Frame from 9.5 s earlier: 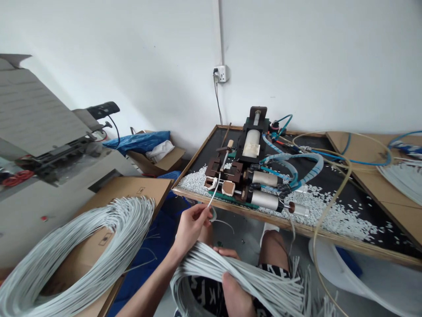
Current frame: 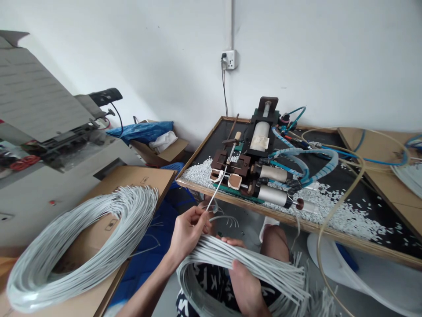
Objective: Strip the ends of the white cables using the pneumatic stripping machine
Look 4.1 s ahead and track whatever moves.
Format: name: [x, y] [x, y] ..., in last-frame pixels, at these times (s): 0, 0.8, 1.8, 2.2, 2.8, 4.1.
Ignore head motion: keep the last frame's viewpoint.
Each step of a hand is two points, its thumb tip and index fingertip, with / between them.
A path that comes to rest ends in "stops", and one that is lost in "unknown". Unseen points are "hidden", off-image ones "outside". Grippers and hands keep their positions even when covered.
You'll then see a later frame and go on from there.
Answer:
bundle of white cables: [228, 255] [227, 256] [235, 255] [246, 259] [235, 254] [227, 254]
single white cable: [209, 205] [209, 206] [214, 216] hidden hidden hidden
single white cable: hidden hidden hidden hidden [225, 239] [196, 191]
left hand: [211, 212]/[207, 221] [212, 210]/[208, 221] [203, 219]/[207, 224] [230, 250]/[240, 237] [224, 240]/[230, 235] [190, 195]/[201, 196]

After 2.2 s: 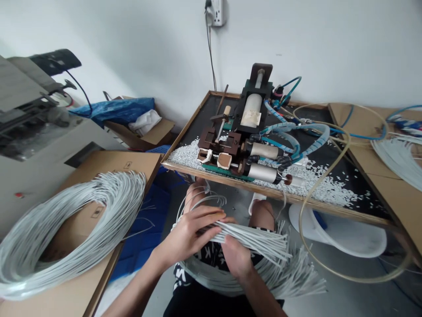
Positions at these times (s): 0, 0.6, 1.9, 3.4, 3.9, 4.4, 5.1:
bundle of white cables: [234, 234] [223, 232] [215, 232] [215, 232] [219, 232] [230, 233] [215, 230]
single white cable: hidden [213, 219] [178, 174] [197, 178] [219, 192] [206, 187] [207, 185]
single white cable: hidden hidden hidden hidden hidden [226, 227] [194, 175]
left hand: [218, 228]/[228, 216] [212, 220]/[218, 214] [171, 178]/[185, 179] [194, 184]/[198, 183] [211, 214]/[220, 199] [225, 225]/[233, 225] [193, 180]/[198, 181]
right hand: [227, 234]/[223, 222] [226, 232]/[221, 221] [222, 235]/[219, 224] [223, 235]/[220, 224] [221, 231]/[219, 222] [224, 229]/[222, 234] [225, 233]/[221, 222]

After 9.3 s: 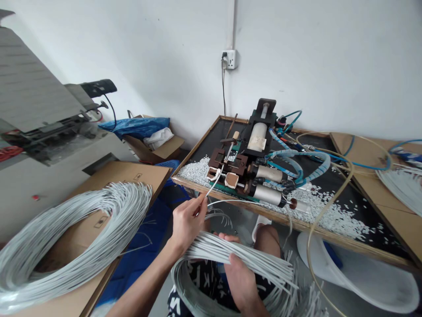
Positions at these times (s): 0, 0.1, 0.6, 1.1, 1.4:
single white cable: [208, 193] [208, 193] [208, 193] [209, 193] [211, 201]

